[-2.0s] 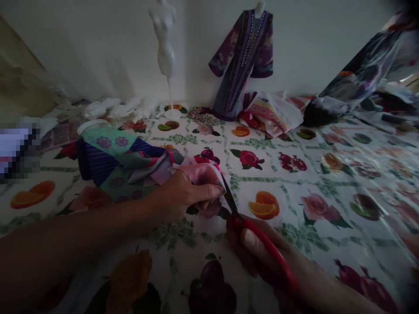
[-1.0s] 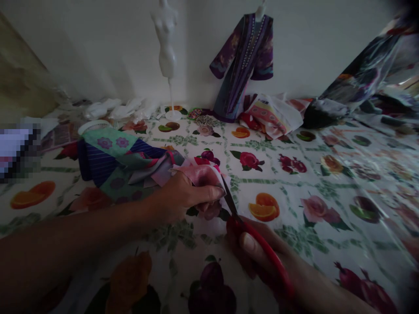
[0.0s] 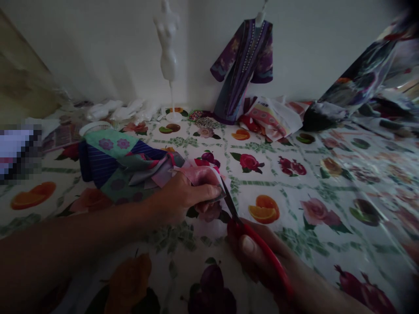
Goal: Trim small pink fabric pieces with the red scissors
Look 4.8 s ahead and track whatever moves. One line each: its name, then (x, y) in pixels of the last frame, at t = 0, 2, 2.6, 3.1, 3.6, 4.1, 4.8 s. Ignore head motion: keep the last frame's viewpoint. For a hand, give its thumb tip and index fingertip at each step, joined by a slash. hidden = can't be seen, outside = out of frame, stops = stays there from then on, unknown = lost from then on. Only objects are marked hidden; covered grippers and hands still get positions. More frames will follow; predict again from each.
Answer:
left hand: (225, 189)/(217, 196) (227, 196)/(215, 199) (228, 191)/(216, 200) (230, 196)/(216, 202) stops
right hand: (234, 231)/(246, 260) (235, 233)/(231, 252) unknown

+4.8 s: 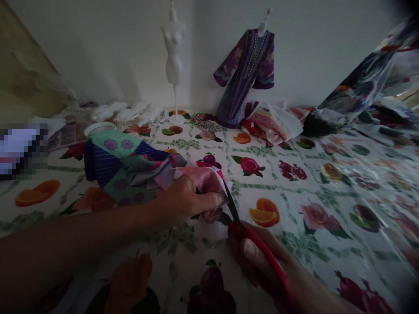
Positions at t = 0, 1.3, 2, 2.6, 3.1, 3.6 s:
right hand: (236, 235)/(243, 262) (238, 235)/(243, 263) (235, 236)/(244, 264) (236, 237)/(227, 254) (236, 237)/(235, 261) (238, 240)/(243, 265)

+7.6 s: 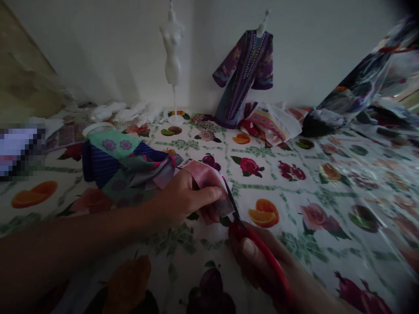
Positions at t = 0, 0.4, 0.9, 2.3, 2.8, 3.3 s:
left hand: (230, 190)/(224, 200) (228, 195)/(224, 209) (227, 193)/(224, 206) (225, 196)/(221, 209) (227, 196)/(221, 209) (228, 197)/(226, 207)
right hand: (237, 234)/(234, 258) (236, 237)/(240, 265) (237, 235)/(240, 264) unknown

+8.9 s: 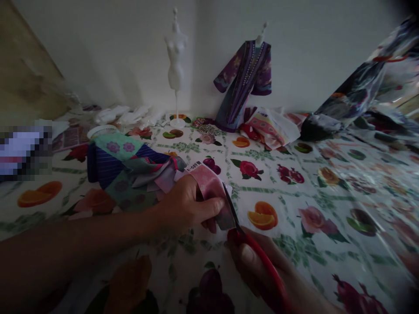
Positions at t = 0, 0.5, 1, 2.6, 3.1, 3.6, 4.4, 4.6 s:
red-handled scissors: (244, 237) (244, 236) (246, 237) (244, 237) (245, 238) (244, 238) (249, 239) (256, 240)
small pink fabric piece: (211, 187) (213, 184) (214, 188) (214, 189) (214, 188) (213, 189) (216, 198) (221, 198)
left hand: (226, 203)/(224, 214) (223, 194)/(219, 205) (224, 197)/(226, 206) (227, 196)/(227, 210) (229, 198)/(229, 211) (228, 194)/(227, 212) (224, 184)/(220, 207) (230, 188)/(223, 203)
right hand: (236, 242)/(233, 267) (233, 241)/(234, 265) (235, 239)/(239, 265) (232, 243)/(235, 267) (233, 243)/(224, 259) (234, 242)/(224, 250) (236, 234)/(251, 275) (243, 236)/(258, 278)

